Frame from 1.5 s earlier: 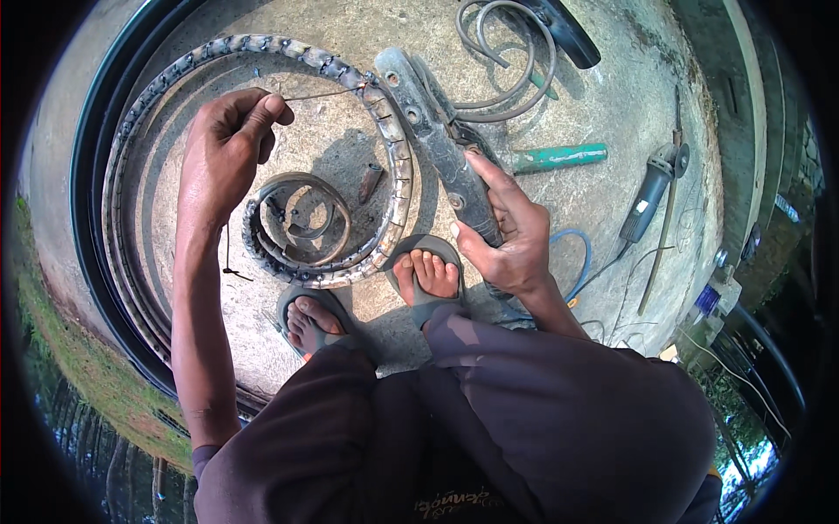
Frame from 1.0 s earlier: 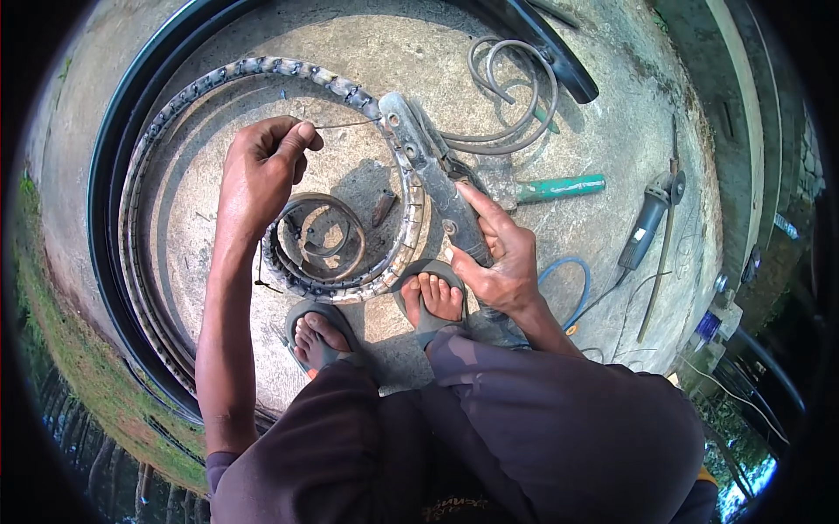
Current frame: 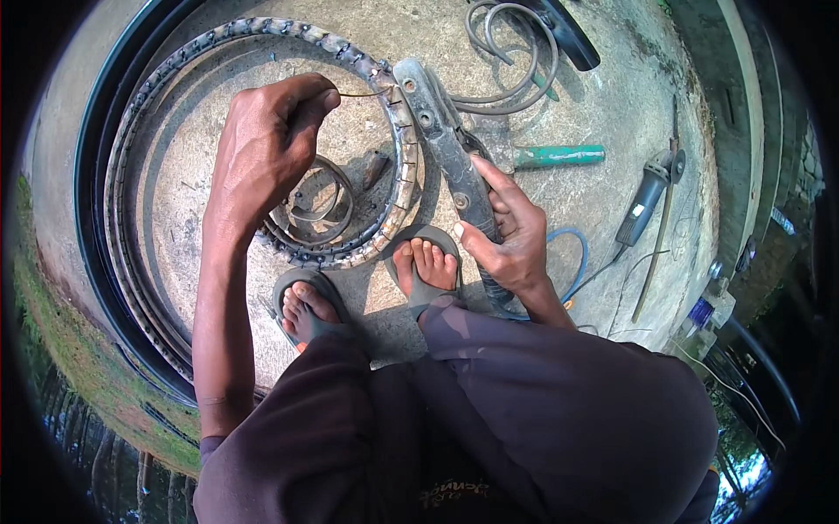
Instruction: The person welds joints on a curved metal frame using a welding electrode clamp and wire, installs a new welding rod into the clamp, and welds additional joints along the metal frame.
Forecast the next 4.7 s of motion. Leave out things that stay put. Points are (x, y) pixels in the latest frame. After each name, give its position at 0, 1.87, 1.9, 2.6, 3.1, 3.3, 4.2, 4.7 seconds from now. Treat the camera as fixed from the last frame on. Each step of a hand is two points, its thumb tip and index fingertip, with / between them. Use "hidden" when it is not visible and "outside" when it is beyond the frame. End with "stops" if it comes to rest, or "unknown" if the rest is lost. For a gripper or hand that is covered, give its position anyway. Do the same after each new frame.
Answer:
welding electrode clamp: (459, 170) (460, 179) (460, 179) (455, 183) (458, 177) (534, 161) (665, 195) (581, 92)
thin bent filler wire: (345, 96) (351, 108) (350, 108) (347, 111) (306, 100) (201, 128) (222, 199) (222, 199)
left hand: (328, 99)/(328, 94) (334, 113)/(331, 106) (335, 114)/(332, 107) (323, 122)/(329, 105) (282, 113)/(281, 103) (186, 140)/(187, 135) (276, 232)/(268, 210) (380, 256)/(393, 234)
right hand: (465, 227)/(477, 159) (468, 238)/(476, 169) (469, 238)/(476, 169) (461, 235)/(470, 170) (467, 238)/(481, 167) (507, 217)/(506, 169) (613, 224)/(636, 167) (590, 134)/(611, 88)

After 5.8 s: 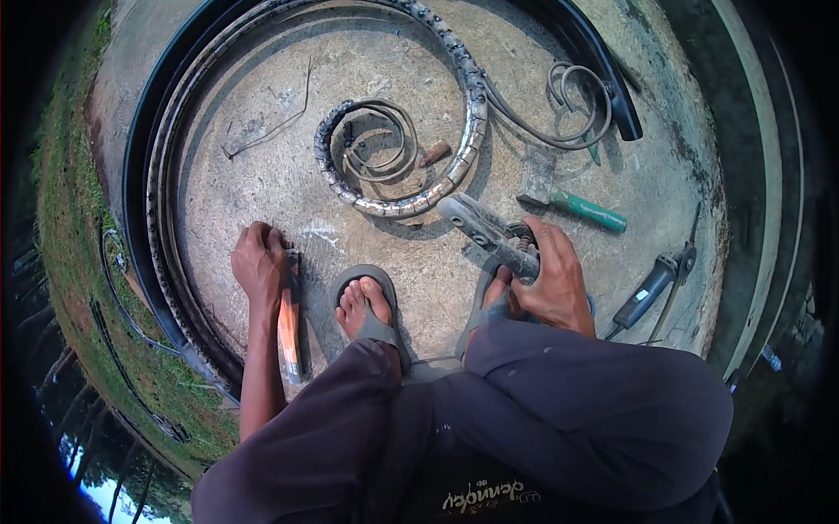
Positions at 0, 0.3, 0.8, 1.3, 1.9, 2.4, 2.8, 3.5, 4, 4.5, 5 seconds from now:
welding electrode clamp: (496, 241) (510, 242) (513, 239) (489, 252) (633, 263) (611, 298) (641, 360) (637, 373) (633, 374) (618, 370) (625, 370)
thin bent filler wire: (299, 113) (299, 113) (299, 113) (299, 113) (299, 113) (250, 88) (357, 126) (412, 121) (407, 124) stops
long pale welding rod: hidden hidden (236, 161) (312, 204) (586, 119) (581, 155) (591, 203) (573, 219) (563, 228) (541, 236) (547, 237)
left hand: (273, 231)/(266, 229) (257, 185)/(252, 186) (393, 179)/(411, 165) (418, 223)/(442, 188) (276, 117)/(262, 91) (230, 108)/(232, 98) (334, 146)/(343, 131) (386, 145)/(393, 144) (381, 149)/(390, 146) (378, 156)/(386, 155) (377, 152)/(382, 151)
right hand: (522, 270)/(530, 213) (530, 276)/(544, 218) (525, 267)/(546, 215) (513, 278)/(529, 227) (596, 292)/(621, 263) (577, 330)/(597, 300) (607, 374)/(653, 359) (611, 382)/(658, 367) (607, 385)/(653, 366) stops

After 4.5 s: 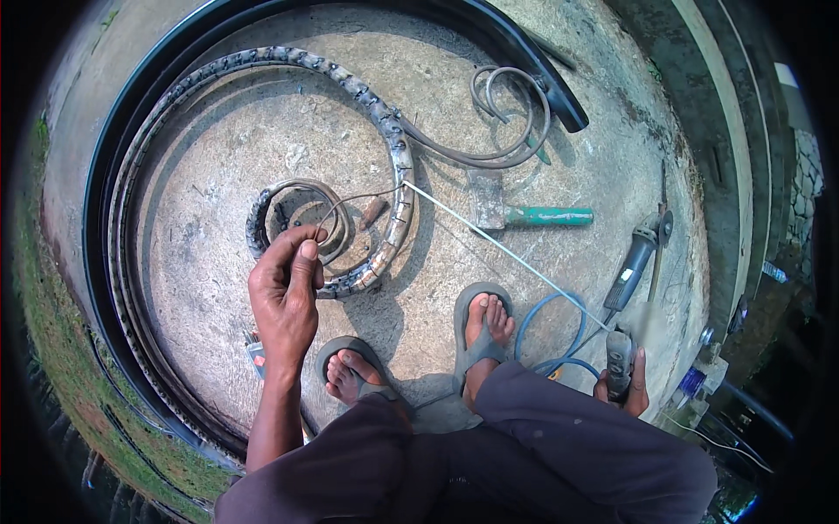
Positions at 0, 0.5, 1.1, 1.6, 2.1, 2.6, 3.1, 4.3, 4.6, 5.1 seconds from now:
welding electrode clamp: (619, 364) (626, 362) (714, 346) (699, 341) (685, 342) (684, 343) (670, 325) (680, 335) (676, 341) (656, 328)
thin bent filler wire: (336, 204) (333, 202) (318, 226) (324, 218) (329, 212) (332, 210) (326, 210) (330, 222) stops
long pale welding rod: (509, 253) (515, 252) (565, 215) (552, 218) (537, 230) (539, 232) (542, 216) (541, 216) (545, 230) (546, 226)
right hand: (612, 375)/(643, 349) (617, 376)/(648, 350) (701, 357)/(738, 330) (693, 360)/(724, 325) (685, 369)/(713, 326) (685, 372)/(713, 326) (647, 371)/(676, 313) (665, 362)/(695, 322) (666, 367)/(693, 328) (637, 373)/(666, 320)

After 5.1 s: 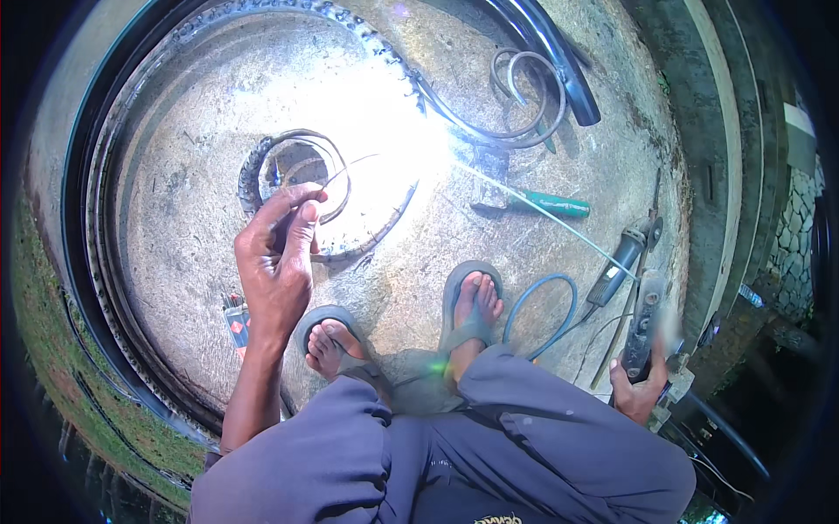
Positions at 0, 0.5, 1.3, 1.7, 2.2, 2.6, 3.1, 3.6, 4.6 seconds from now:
welding electrode clamp: (644, 325) (651, 336) (652, 339) (665, 364) (647, 345) (647, 346) (650, 348) (649, 345) (650, 341)
thin bent filler wire: (341, 169) (347, 171) (349, 173) (315, 158) (345, 176) (356, 176) (359, 176) (341, 179) (348, 168)
long pale welding rod: (544, 212) (531, 217) (535, 222) (511, 236) (528, 225) (530, 226) (532, 227) (533, 229) (529, 222)
left hand: (310, 203)/(319, 192) (314, 210)/(320, 200) (317, 208)/(324, 204) (284, 202)/(290, 195) (313, 210)/(320, 207) (320, 215)/(326, 209) (327, 208)/(331, 203) (315, 209)/(323, 202) (317, 206)/(326, 200)
right hand: (622, 366)/(654, 318) (640, 358)/(671, 325) (638, 366)/(670, 327) (639, 359)/(678, 339) (641, 357)/(674, 334) (644, 360)/(675, 337) stops

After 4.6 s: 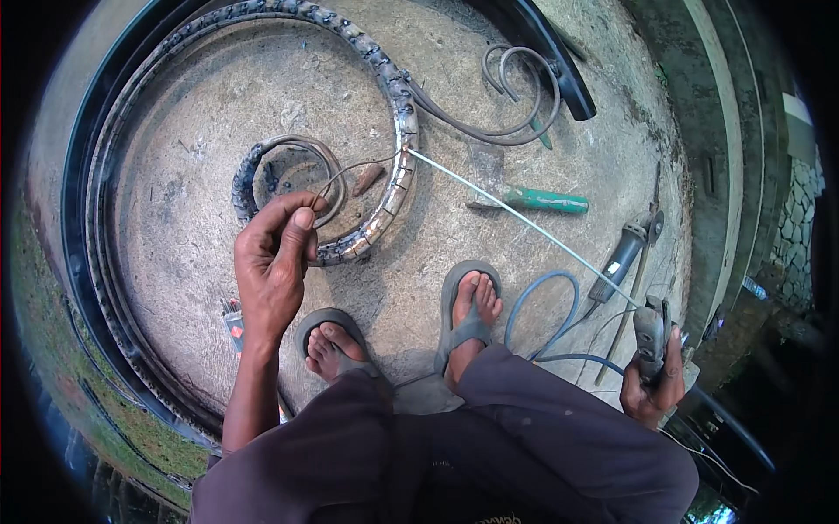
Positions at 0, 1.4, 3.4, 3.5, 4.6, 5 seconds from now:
welding electrode clamp: (652, 341) (670, 356) (703, 327) (703, 327) (702, 324) (709, 334)
thin bent filler wire: (341, 172) (153, 186) (332, 184) stops
long pale welding rod: (527, 221) (491, 263) (555, 213) (555, 213) (549, 208) (558, 220)
left hand: (311, 210)/(320, 204) (144, 249)/(151, 229) (303, 218)/(314, 209) stops
right hand: (646, 363)/(675, 332) (699, 347)/(737, 296) (707, 340)/(743, 306) (707, 341)/(743, 307) (702, 341)/(740, 304) (702, 348)/(742, 311)

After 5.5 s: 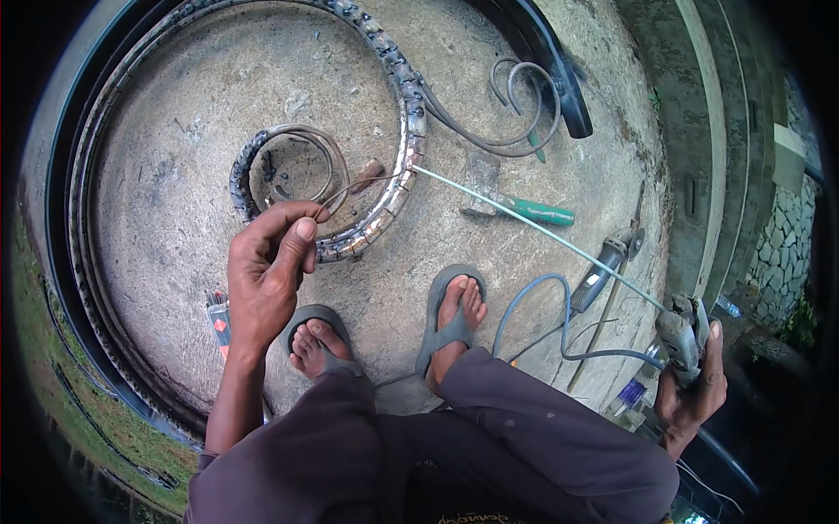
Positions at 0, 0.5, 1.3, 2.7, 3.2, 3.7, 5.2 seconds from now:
thin bent filler wire: (347, 187) (347, 189) (345, 188) (352, 191) (356, 196) (353, 195) (344, 216)
long pale welding rod: (543, 231) (539, 232) (542, 228) (542, 235) (549, 233) (539, 233) (542, 258)
left hand: (312, 219)/(325, 218) (313, 223)/(325, 221) (312, 221)/(324, 219) (318, 221)/(328, 219) (323, 228)/(334, 225) (322, 227)/(332, 224) (316, 238)/(326, 229)

